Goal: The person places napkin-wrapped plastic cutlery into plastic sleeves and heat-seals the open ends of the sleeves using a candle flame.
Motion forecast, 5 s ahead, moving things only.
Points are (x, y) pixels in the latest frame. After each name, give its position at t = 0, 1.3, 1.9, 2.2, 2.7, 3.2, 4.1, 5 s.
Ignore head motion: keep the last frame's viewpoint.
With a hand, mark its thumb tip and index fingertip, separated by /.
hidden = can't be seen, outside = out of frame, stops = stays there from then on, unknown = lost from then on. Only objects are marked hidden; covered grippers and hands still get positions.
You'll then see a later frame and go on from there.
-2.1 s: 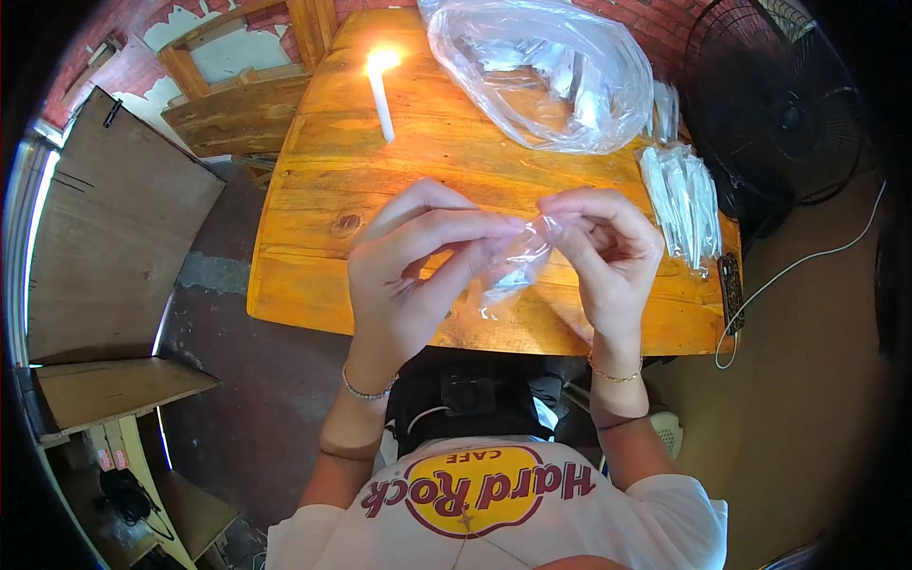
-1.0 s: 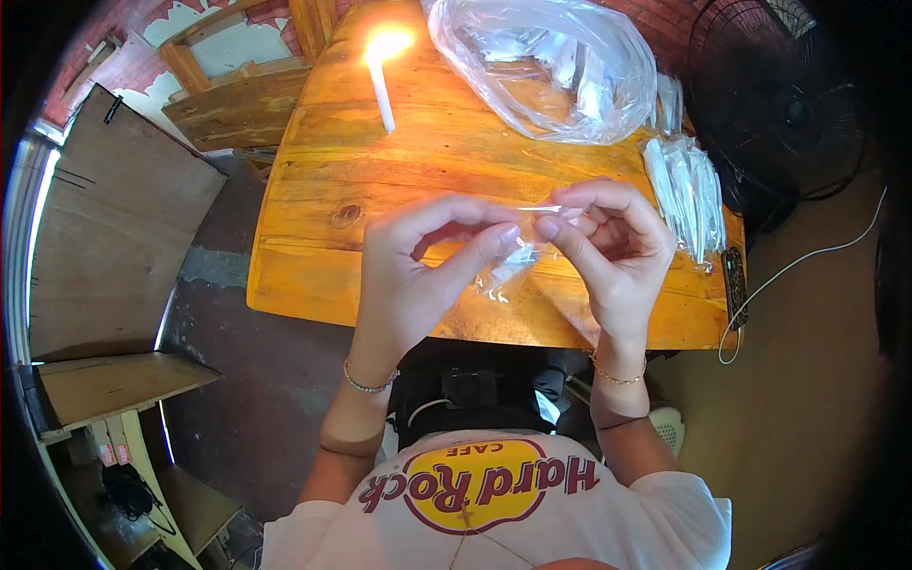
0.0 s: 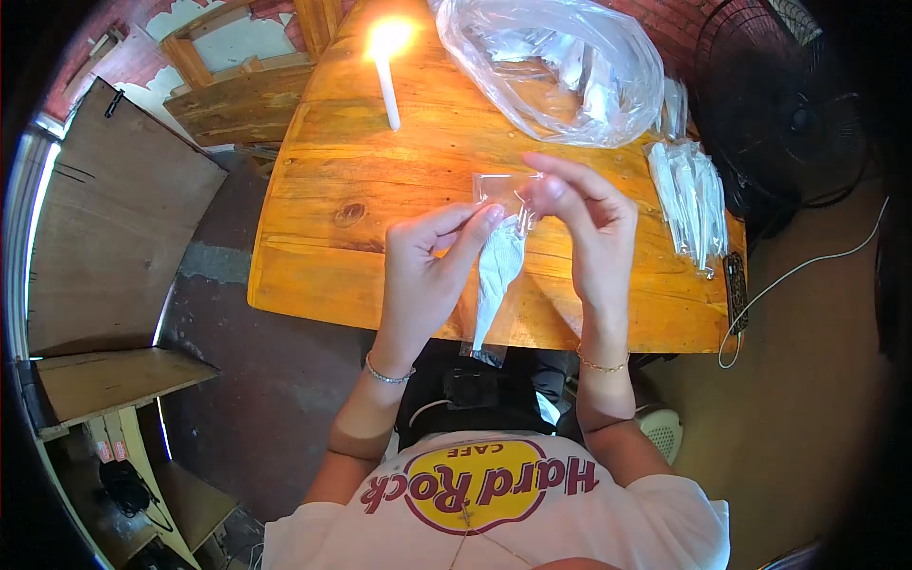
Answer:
clear plastic sleeve with napkin-wrapped cutlery: (499, 264) (460, 234) (465, 234) (467, 234) (476, 236) (480, 238) (474, 244) (491, 237)
left hand: (495, 217)/(499, 213) (440, 175)/(454, 173) (468, 197)/(467, 184) (466, 193)/(462, 172) (479, 205)/(443, 198) (479, 214)/(478, 181) (467, 196)/(477, 191) (482, 186)/(487, 184)
right hand: (538, 181)/(532, 168) (477, 159)/(469, 161) (508, 164)/(505, 154) (515, 199)/(520, 157) (525, 187)/(521, 182) (506, 181)/(500, 154) (529, 196)/(529, 199) (529, 194)/(531, 182)

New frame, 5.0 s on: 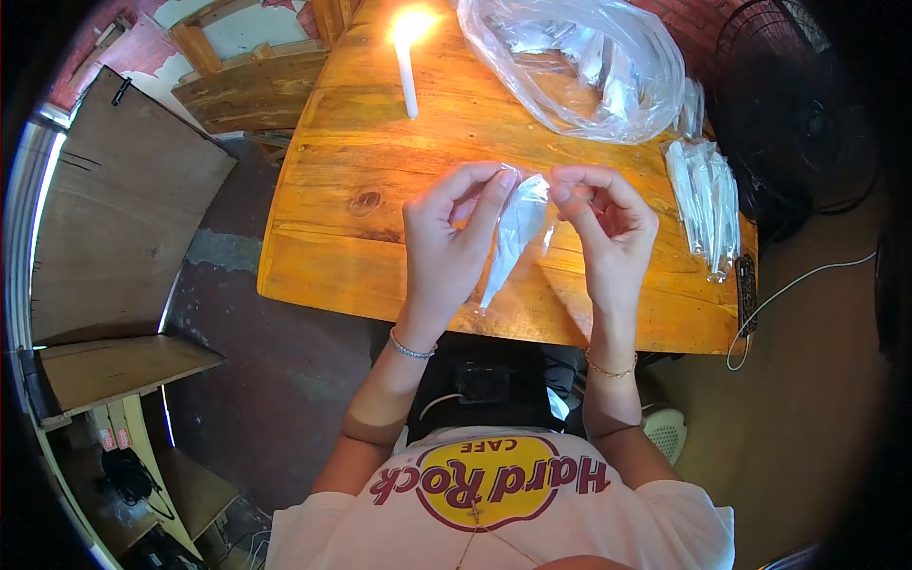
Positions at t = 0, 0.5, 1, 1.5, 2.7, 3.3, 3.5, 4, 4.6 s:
clear plastic sleeve with napkin-wrapped cutlery: (516, 231) (522, 236) (510, 244) (519, 248) (483, 207) (447, 141) (457, 135) (448, 118) (451, 113)
left hand: (509, 178)/(512, 176) (517, 194)/(523, 180) (499, 181)/(501, 180) (518, 194)/(516, 186) (468, 169)/(474, 153) (434, 83)/(439, 87) (434, 84)/(442, 90) (432, 72)/(437, 75) (435, 66)/(439, 68)
right hand: (556, 188)/(558, 176) (557, 187)/(555, 178) (550, 180)/(542, 179) (539, 194)/(536, 188) (506, 139)/(496, 141) (457, 87)/(455, 84) (463, 79)/(461, 76) (458, 65)/(460, 61) (461, 60)/(461, 55)

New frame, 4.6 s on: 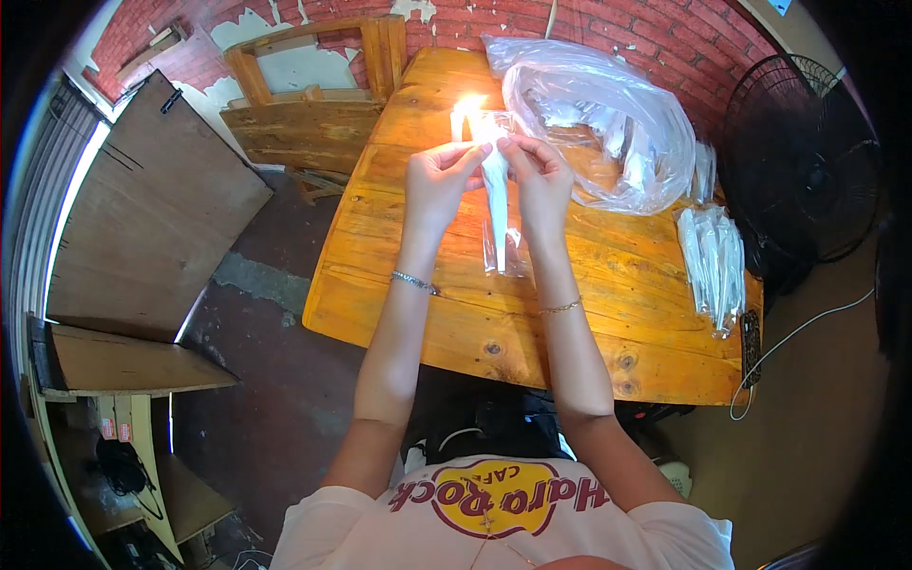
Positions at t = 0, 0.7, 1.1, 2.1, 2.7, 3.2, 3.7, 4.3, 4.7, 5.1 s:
clear plastic sleeve with napkin-wrapped cutlery: (496, 188) (463, 184) (455, 187) (488, 187) (547, 193) (559, 245) (566, 266) (552, 256) (589, 278) (762, 244)
left hand: (487, 146)/(488, 146) (446, 141)/(451, 142) (436, 146)/(440, 147) (474, 141)/(474, 144) (548, 194)/(535, 149) (565, 278)/(577, 268) (572, 303)/(582, 295) (565, 285)/(576, 279) (588, 314)/(596, 309) (586, 326)/(595, 322)
right hand: (507, 142)/(507, 136) (467, 134)/(466, 135) (458, 137)/(458, 140) (494, 140)/(492, 135) (567, 165)/(573, 154) (600, 251)/(621, 215) (637, 184)/(635, 177) (594, 256)/(597, 245) (625, 269)/(617, 256) (768, 243)/(775, 233)

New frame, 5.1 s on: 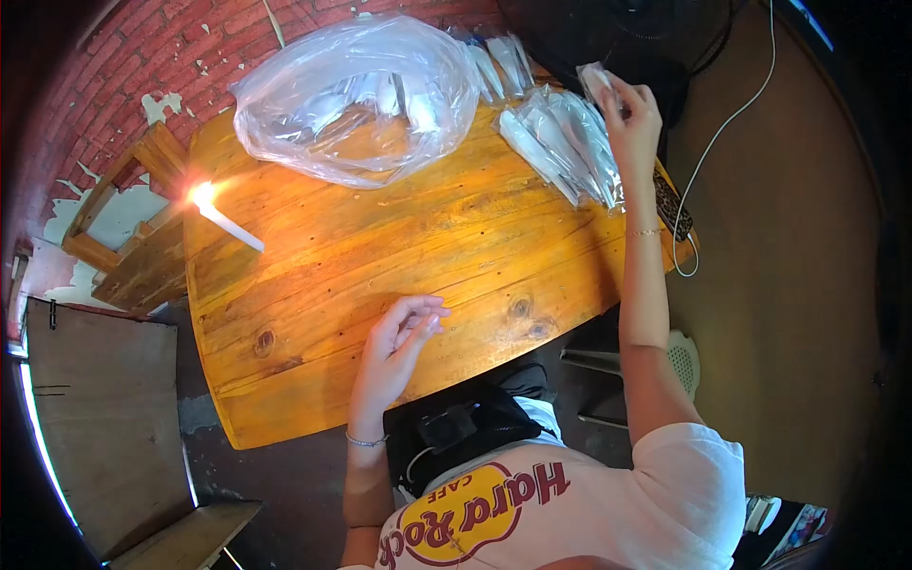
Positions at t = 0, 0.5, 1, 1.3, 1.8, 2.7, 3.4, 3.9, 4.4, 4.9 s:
clear plastic sleeve with napkin-wrapped cutlery: (601, 97) (552, 133) (551, 143) hidden hidden hidden hidden hidden hidden hidden
clear plastic sleeve with napkin-wrapped cutlery: hidden hidden hidden hidden (381, 101) (359, 265) (338, 329) (355, 329) (373, 332) (366, 334)
left hand: (432, 317)/(442, 304) (427, 320)/(437, 308) (426, 317)/(433, 307) (412, 321)/(422, 309) (412, 324)/(422, 316) (391, 292)/(359, 262) (354, 354)/(384, 348) (392, 360)/(395, 351) (404, 376)/(417, 360) (390, 332)/(394, 313)
right hand: (608, 91)/(611, 76) (561, 118)/(553, 106) (572, 102)/(559, 88) (387, 114)/(390, 103) (389, 102)/(395, 99) (363, 159)/(360, 188) (370, 277)/(345, 232) (369, 266)/(370, 248) (387, 274)/(390, 265) (374, 267)/(393, 262)

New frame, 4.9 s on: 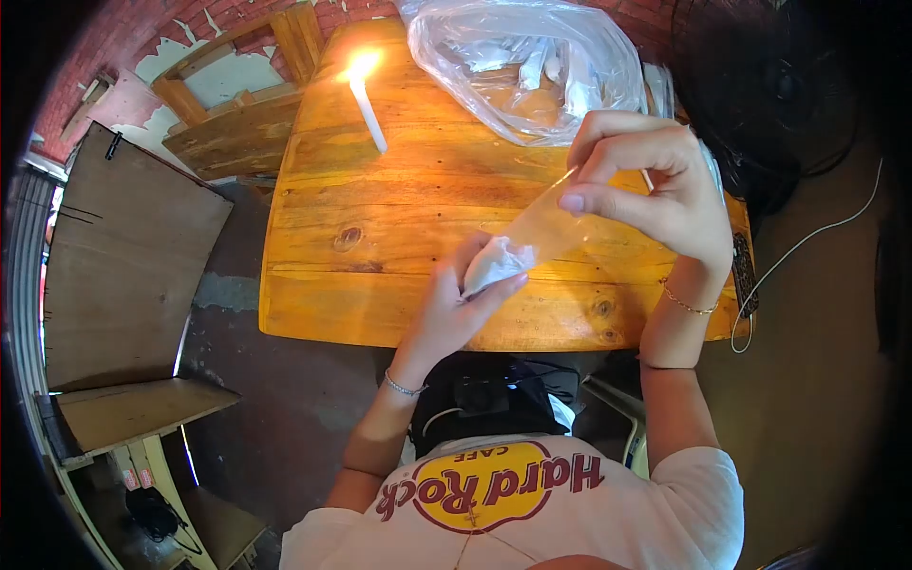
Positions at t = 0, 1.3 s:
left hand: (512, 271)/(516, 256) (510, 235)/(509, 223)
right hand: (576, 192)/(586, 198) (540, 226)/(565, 202)

